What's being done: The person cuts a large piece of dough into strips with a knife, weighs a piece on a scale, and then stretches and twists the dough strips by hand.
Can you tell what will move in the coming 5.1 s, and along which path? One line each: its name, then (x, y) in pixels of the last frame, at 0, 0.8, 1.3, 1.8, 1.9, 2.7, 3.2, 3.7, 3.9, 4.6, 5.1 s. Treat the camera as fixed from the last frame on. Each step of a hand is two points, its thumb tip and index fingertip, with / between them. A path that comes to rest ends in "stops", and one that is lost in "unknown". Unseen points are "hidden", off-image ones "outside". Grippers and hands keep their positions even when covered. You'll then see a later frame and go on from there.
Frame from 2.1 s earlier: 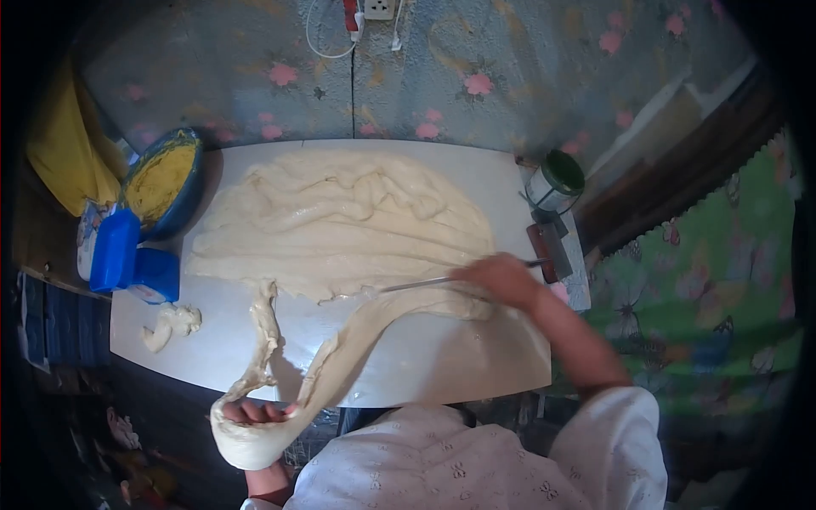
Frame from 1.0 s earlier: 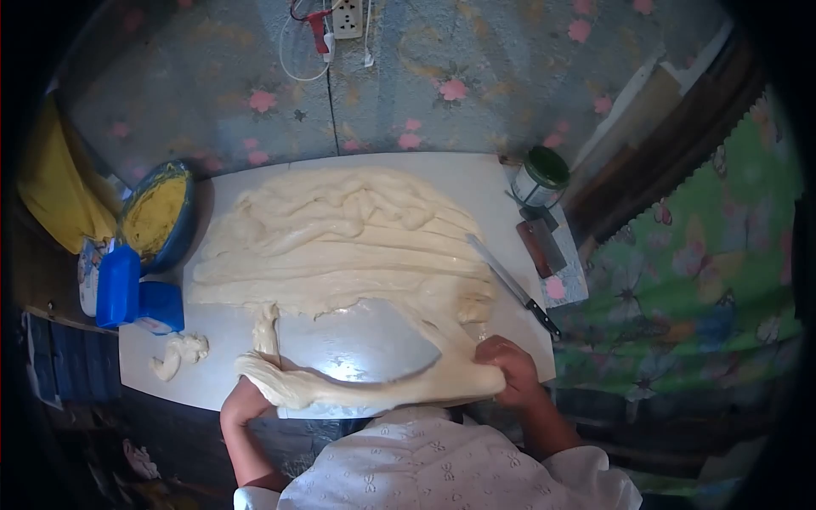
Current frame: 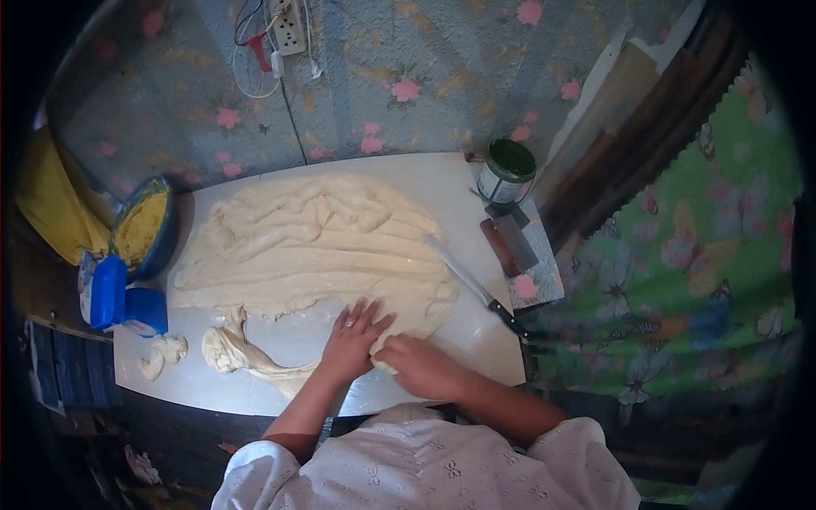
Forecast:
long knife with black handle: (479, 289) (369, 304) (501, 263) (446, 266) stops
strip of dough: (300, 377) (312, 375) (318, 371) (309, 376) (309, 376) (277, 376) (255, 372) (279, 374) (289, 373) (295, 358) (285, 346)
left hand: (378, 356)/(388, 318) (378, 362)/(384, 339) (394, 351)/(381, 317) (397, 359)/(380, 328) (394, 363)/(379, 333) (243, 387)/(234, 396) (214, 359)/(196, 350) (192, 348)/(180, 325) (290, 388)/(271, 342) (271, 376)/(267, 347) (306, 323)/(289, 293)
right hand: (397, 372)/(381, 353) (406, 314)/(372, 303) (519, 288)/(508, 262) (503, 163)/(503, 164) (503, 163)/(501, 161) (274, 373)/(253, 352) (283, 366)/(265, 334) (367, 354)/(364, 334) (372, 376)/(365, 354) (353, 345)/(357, 337) (338, 326)/(332, 292)

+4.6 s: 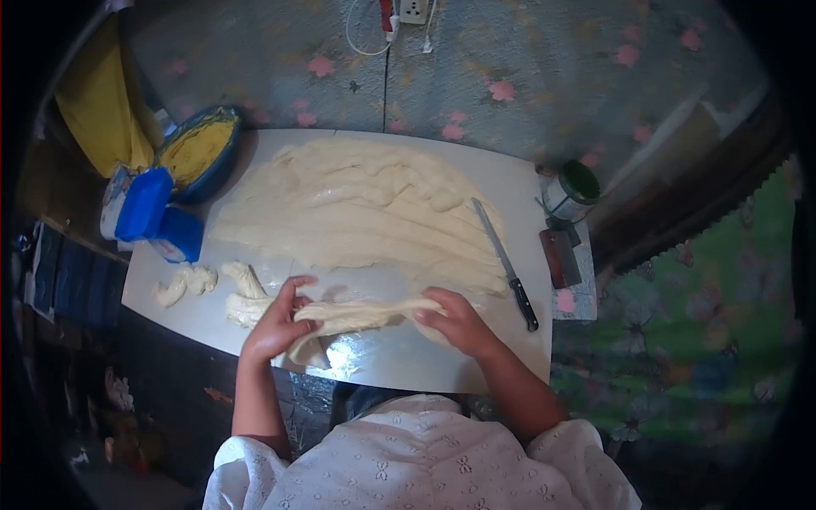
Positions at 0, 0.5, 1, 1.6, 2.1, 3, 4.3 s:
strip of dough: (351, 315) (333, 302) (332, 322) (342, 325) (332, 321) stops
left hand: (321, 328)/(323, 297) (360, 284)/(351, 250) (411, 313)/(402, 279) (424, 348)/(420, 308) (399, 355)/(404, 320) (412, 321)/(420, 300) (400, 289)/(397, 291)
right hand: (414, 315)/(417, 308) (391, 294)/(396, 260) (412, 308)/(406, 285) (452, 338)/(449, 311) (426, 355)/(423, 317) (428, 315)/(429, 296) (455, 299)/(453, 295)

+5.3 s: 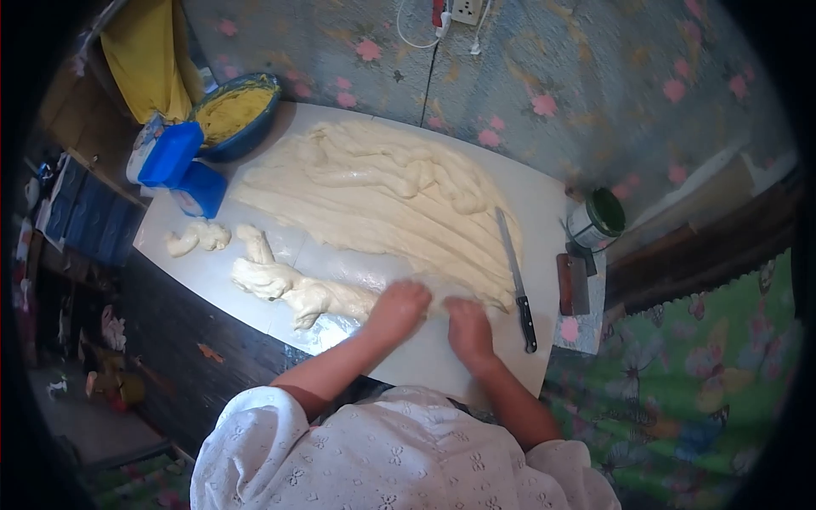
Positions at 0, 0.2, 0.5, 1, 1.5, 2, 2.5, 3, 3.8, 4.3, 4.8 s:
strip of dough: (344, 301) (348, 303) (349, 296) (346, 286) (334, 298) (350, 303) (327, 307) (333, 288) (327, 291) (357, 279) (351, 304)
left hand: (421, 320)/(423, 299) (419, 339)/(419, 311) (422, 311)/(421, 281) (412, 286)/(407, 249) (292, 322)/(285, 268) (285, 301)/(290, 278) (277, 310)/(292, 277) (233, 279)/(235, 260) (245, 283)/(263, 261) (280, 245)/(273, 208) (262, 307)/(269, 280)
right hand: (444, 319)/(452, 301) (429, 345)/(433, 312) (429, 311)/(429, 279) (423, 254)/(437, 227) (328, 327)/(329, 284) (394, 337)/(411, 288) (278, 320)/(273, 295) (385, 310)/(391, 292) (334, 297)/(333, 273) (283, 256)/(293, 222) (385, 320)/(399, 295)

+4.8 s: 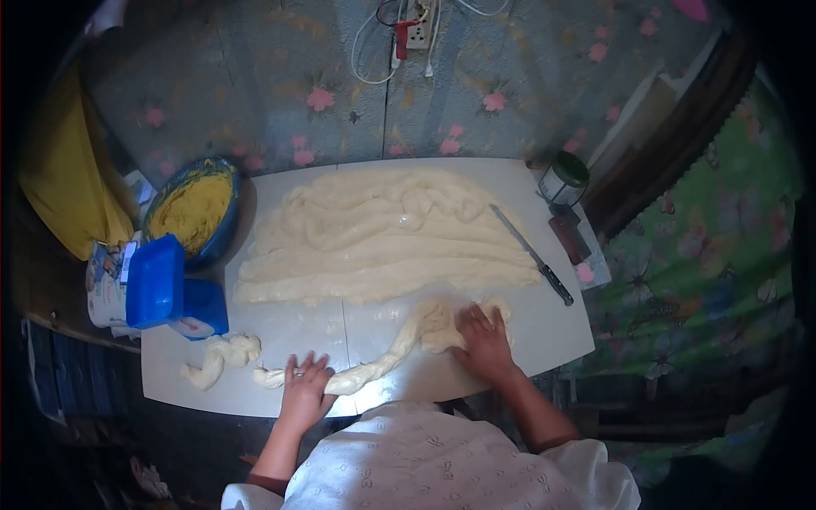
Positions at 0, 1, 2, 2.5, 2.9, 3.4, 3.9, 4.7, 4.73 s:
long knife with black handle: (533, 255) (533, 255) (533, 255) (533, 255) (533, 255) (536, 246) (484, 233) (311, 254) (309, 254)
strip of dough: (402, 347) (399, 176) (390, 207) (390, 207) (390, 207) hidden hidden hidden hidden
left hand: (339, 392)/(332, 364) (321, 191)/(312, 163) (330, 314)/(314, 284) (448, 312)/(447, 286) (501, 291)/(502, 278) (485, 296)/(492, 285) (459, 301)/(432, 268) (286, 281)/(265, 277) (287, 285)/(266, 283)
right hand: (456, 342)/(460, 315) (479, 152)/(475, 125) (508, 281)/(532, 268) (513, 276)/(522, 265) (508, 314)/(507, 292) (562, 278)/(561, 264) (515, 256)/(505, 245) (343, 248)/(309, 248) (340, 248)/(307, 249)

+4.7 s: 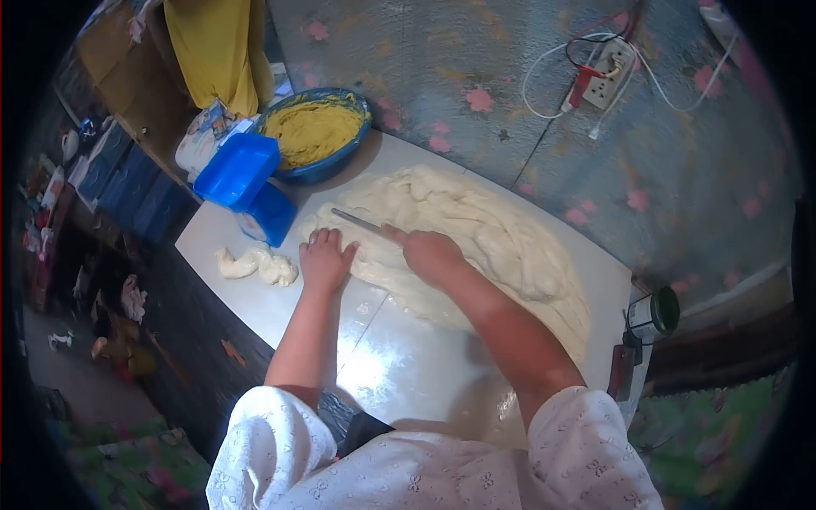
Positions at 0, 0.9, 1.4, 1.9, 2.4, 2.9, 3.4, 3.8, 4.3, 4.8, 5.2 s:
long knife with black handle: (389, 235) (489, 303) (515, 319) (464, 285) (508, 309) (500, 323) (492, 300) (486, 309) (509, 324) (526, 320) (489, 311)
strip of dough: (408, 288) (424, 296) (436, 304) (423, 296) (434, 297) (439, 300) (433, 299) (440, 303) (452, 310) (461, 314) (456, 320)
left hand: (353, 246)/(337, 232) (320, 222)/(314, 208) (390, 297)/(371, 268) (355, 256)/(326, 229) (349, 254)/(324, 218) (362, 283)/(354, 269) (333, 299)/(321, 261) (410, 301)/(394, 260) (345, 321)/(346, 297) (455, 327)/(453, 289) (429, 344)/(431, 331)
right hand: (417, 248)/(389, 229) (518, 330)/(494, 301) (544, 345)/(525, 316) (489, 309)/(472, 280) (523, 335)/(515, 303) (514, 348)/(509, 318) (511, 325)/(501, 293) (505, 329)/(491, 302) (533, 343)/(508, 319) (547, 336)/(521, 310) (510, 328)/(485, 303)

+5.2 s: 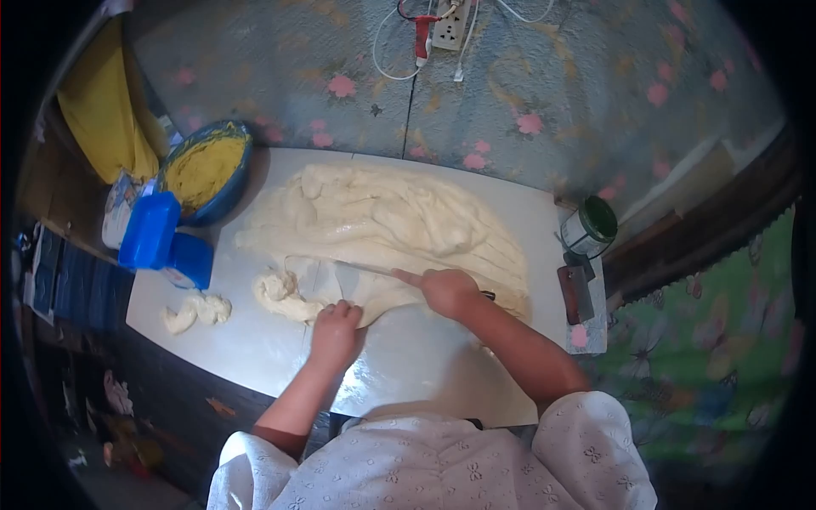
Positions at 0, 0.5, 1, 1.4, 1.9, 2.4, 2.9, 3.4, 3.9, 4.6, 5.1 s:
long knife with black handle: (408, 278) (517, 293) (461, 291) (525, 313) (488, 303) (499, 304) (574, 347) (550, 298) stops
strip of dough: (376, 297) (405, 303) (409, 307) (415, 312) (399, 310) (410, 325) (406, 311) (410, 310) (400, 322) (393, 305) (405, 315)
left hand: (361, 329)/(358, 315) (411, 331)/(380, 285) (437, 349)/(440, 336) (424, 358)/(421, 341) (446, 328)/(415, 301) (431, 343)/(409, 320) (472, 343)/(461, 307) (455, 329)/(449, 294) (425, 343)/(424, 325) (438, 318)/(441, 288) (413, 362)/(424, 343)
right hand: (433, 287)/(400, 272) (542, 309)/(523, 290) (493, 301)/(465, 285) (555, 329)/(531, 312) (518, 319)/(497, 300) (531, 316)/(503, 304) (589, 370)/(581, 348) (469, 340)/(473, 313) (487, 346)/(486, 331) (456, 334)/(457, 307) (503, 355)/(501, 335)

